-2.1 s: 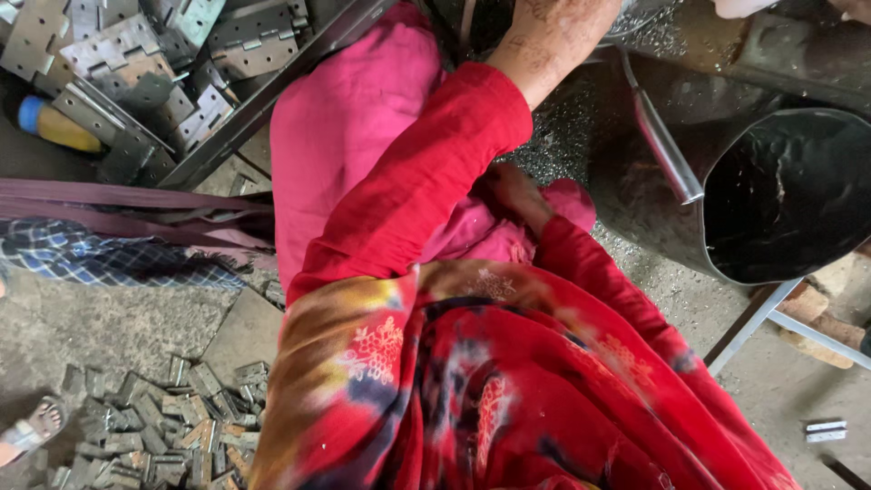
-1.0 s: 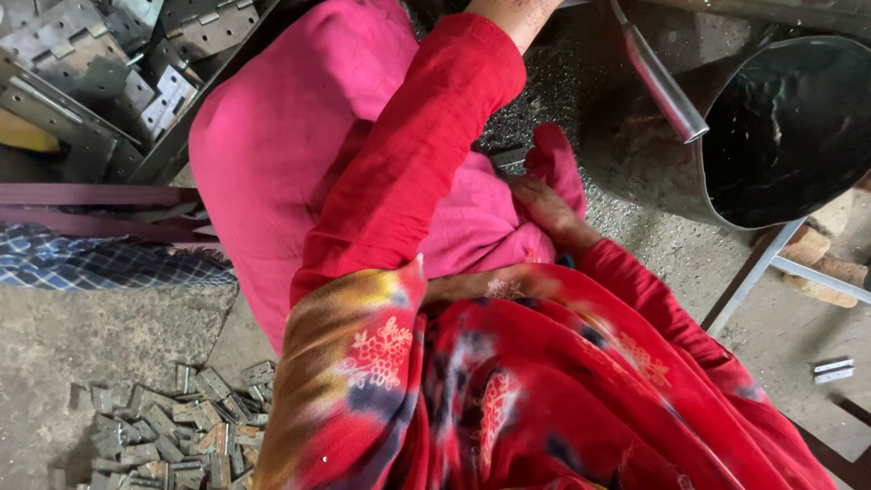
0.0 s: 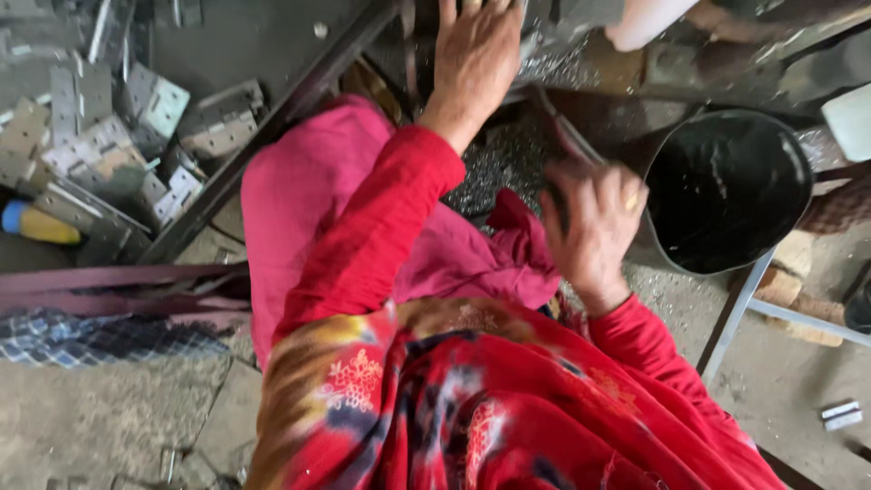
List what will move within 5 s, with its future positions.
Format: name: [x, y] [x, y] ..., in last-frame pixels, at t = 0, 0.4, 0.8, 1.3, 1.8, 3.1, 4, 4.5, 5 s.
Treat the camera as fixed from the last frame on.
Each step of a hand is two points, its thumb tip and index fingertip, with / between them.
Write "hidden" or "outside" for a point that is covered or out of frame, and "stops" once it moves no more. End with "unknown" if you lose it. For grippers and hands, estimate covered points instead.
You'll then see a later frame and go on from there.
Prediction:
bent metal lever handle: [572, 139] [563, 132] [563, 156] [557, 159] [555, 158] [568, 125] [556, 159] stops
left hand: [533, 35]/outside [543, 18]/outside [524, 9]/outside outside outside outside [541, 3]/outside [527, 11]/outside outside
right hand: [541, 202]/[554, 166] [552, 165]/[585, 149] [550, 178]/[576, 168] [549, 164]/[568, 161] [543, 171]/[568, 166] [574, 108]/[595, 100] [541, 175]/[566, 168] [535, 178]/[566, 167] [546, 170]/[567, 149]

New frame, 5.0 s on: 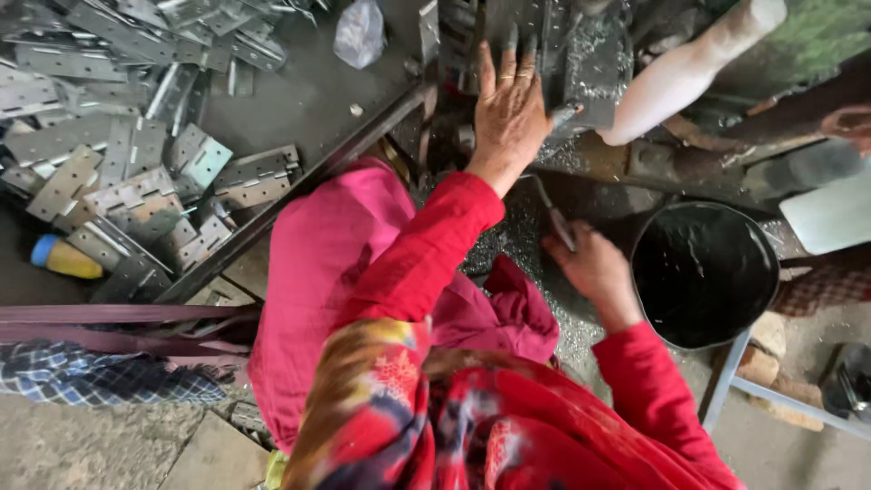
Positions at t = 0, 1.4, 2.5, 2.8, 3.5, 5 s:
bent metal lever handle: [561, 226] [559, 193] [556, 192] [568, 193] [566, 207] [558, 239]
steel hinge: [256, 186] [293, 116] [287, 108] [420, 96] [542, 75] [544, 54]
left hand: [575, 104]/[528, 63] [299, 118]/[283, 91] [282, 114]/[247, 99] [405, 90]/[399, 62] [551, 111]/[528, 81] [549, 81]/[544, 52]
right hand: [548, 237]/[567, 222] [574, 190]/[588, 185] [567, 198]/[587, 189] [571, 198]/[587, 193] [560, 224]/[581, 214] [544, 245]/[566, 243]

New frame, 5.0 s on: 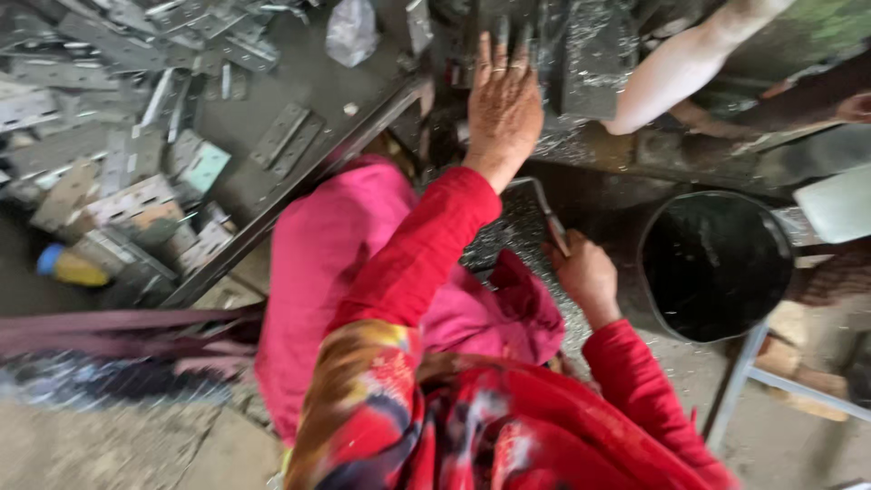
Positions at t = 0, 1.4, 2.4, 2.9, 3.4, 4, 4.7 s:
bent metal lever handle: [557, 231] [556, 195] [552, 222] [547, 230] [554, 221] [552, 225] [561, 194]
steel hinge: [531, 44] [513, 78] [530, 56] [521, 47] [536, 28] [515, 66] hidden
left hand: [538, 71]/[532, 41] [511, 128]/[504, 99] [525, 100]/[517, 66] [519, 97]/[517, 59] [531, 88]/[525, 61] [528, 89]/[506, 59] [295, 142]/[255, 108]
right hand: [543, 238]/[565, 234] [563, 182]/[582, 180] [545, 232]/[557, 210] [538, 245]/[564, 237] [539, 234]/[562, 235] [543, 239]/[570, 222] [576, 182]/[590, 184]

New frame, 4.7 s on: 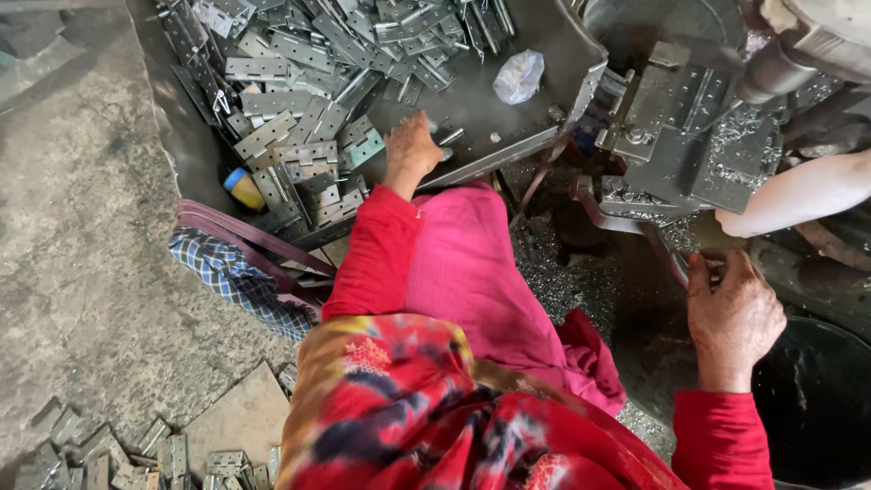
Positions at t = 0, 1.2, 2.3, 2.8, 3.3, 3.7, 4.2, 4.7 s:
bent metal lever handle: [675, 265] [686, 272] [667, 281] [655, 291] [651, 309] [645, 310] [684, 257] [678, 255]
steel hinge: [442, 137] [672, 177] [684, 145] [688, 143] [686, 127] [688, 118] [656, 200] [663, 159]
left hand: [440, 152]/[421, 116] [677, 206]/[672, 164] [671, 181]/[665, 155] [674, 178]/[668, 162] [678, 161]/[680, 132] [680, 145]/[679, 128] [618, 218]/[628, 210] [671, 189]/[674, 153]
right hand: [694, 258]/[708, 265] [683, 272]/[706, 272] [652, 297]/[675, 307] [650, 306]/[672, 315] [634, 311]/[658, 321] [636, 309]/[657, 321] [685, 260]/[708, 262] [682, 259]/[705, 263]

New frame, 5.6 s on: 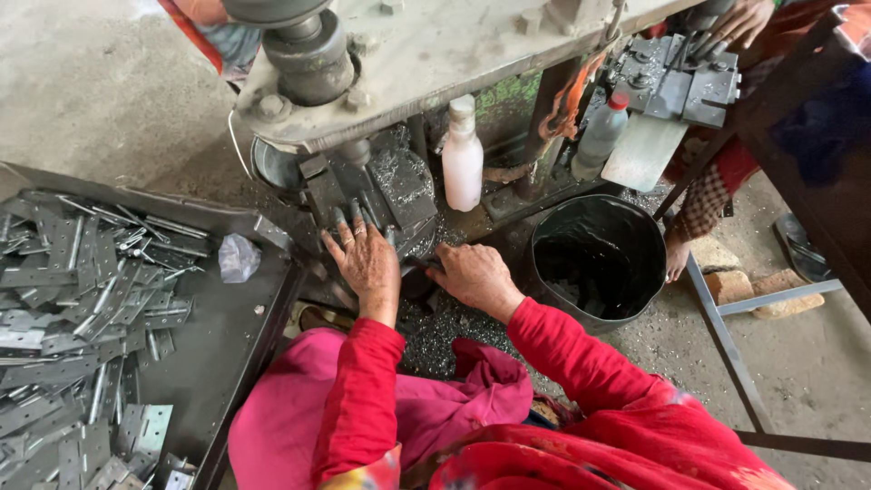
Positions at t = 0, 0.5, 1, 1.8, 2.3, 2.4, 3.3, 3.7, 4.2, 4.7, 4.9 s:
bent metal lever handle: [427, 265] [458, 290] [450, 291] [451, 282] [455, 288] [457, 296] [455, 288] [462, 301] [457, 304] [401, 291] [385, 299]
steel hinge: [367, 212] [366, 205] [368, 207] [371, 210] [367, 191] [362, 193] [365, 185] [363, 190] [351, 181] [216, 300] hidden
bunch of steel hinges: [109, 456] [109, 456] [109, 456] [109, 456] [109, 456] [109, 456] [109, 456] [109, 456] [109, 456] [109, 456] outside
left hand: [389, 228]/[361, 212] [378, 224]/[361, 208] [361, 230]/[342, 215] [386, 240]/[372, 232] [381, 214]/[372, 207] [377, 220]/[366, 201] [380, 214]/[371, 205] [380, 217]/[368, 207] [371, 204]/[363, 201] [228, 296]/[218, 290] [183, 366]/[136, 371]
right hand: [430, 272]/[450, 259] [459, 307]/[474, 302] [464, 312]/[478, 300] [463, 303]/[484, 293] [465, 295]/[486, 286] [462, 303]/[480, 293] [462, 307]/[478, 294] [468, 310]/[481, 295] [466, 306]/[482, 295] [452, 258]/[459, 251] [449, 227]/[448, 222]

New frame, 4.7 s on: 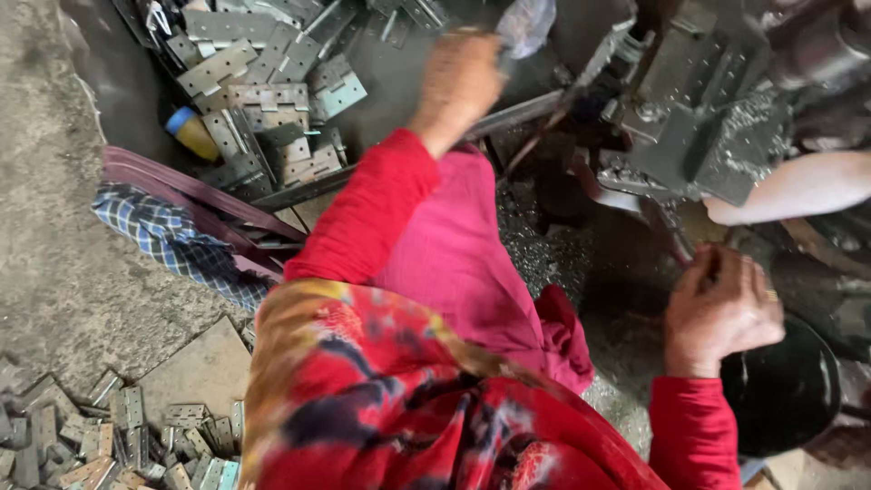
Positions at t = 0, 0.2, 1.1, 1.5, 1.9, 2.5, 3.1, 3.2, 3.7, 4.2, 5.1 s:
bent metal lever handle: [676, 242] [680, 239] [680, 239] [680, 239] [680, 239] [680, 239] [680, 239] [680, 239] [680, 239] [689, 245] [705, 263]
bunch of steel hinges: [279, 109] [282, 116] [319, 124] [320, 103] [322, 114] [350, 86] [364, 78] [377, 77] [368, 68] [335, 75] [335, 75]
steel hinge: hidden hidden hidden hidden hidden hidden hidden hidden hidden [458, 86] [691, 143]
left hand: [508, 62]/[506, 48] [405, 74]/[378, 36] [291, 112]/[244, 80] [342, 120]/[272, 101] [373, 103]/[306, 76] [375, 127]/[317, 90] [396, 116]/[353, 80] [417, 98]/[391, 69] [468, 95]/[453, 40] [444, 71]/[444, 73] [686, 196]/[672, 161]
right hand: [708, 259]/[717, 260] [771, 241]/[769, 234] [770, 253]/[765, 252] [763, 256]/[756, 259] [761, 252]/[750, 258] [757, 245]/[744, 238] [743, 227]/[736, 232] [741, 229]/[736, 231] [726, 239]/[730, 232] [704, 254]/[705, 256] [655, 276]/[694, 277]

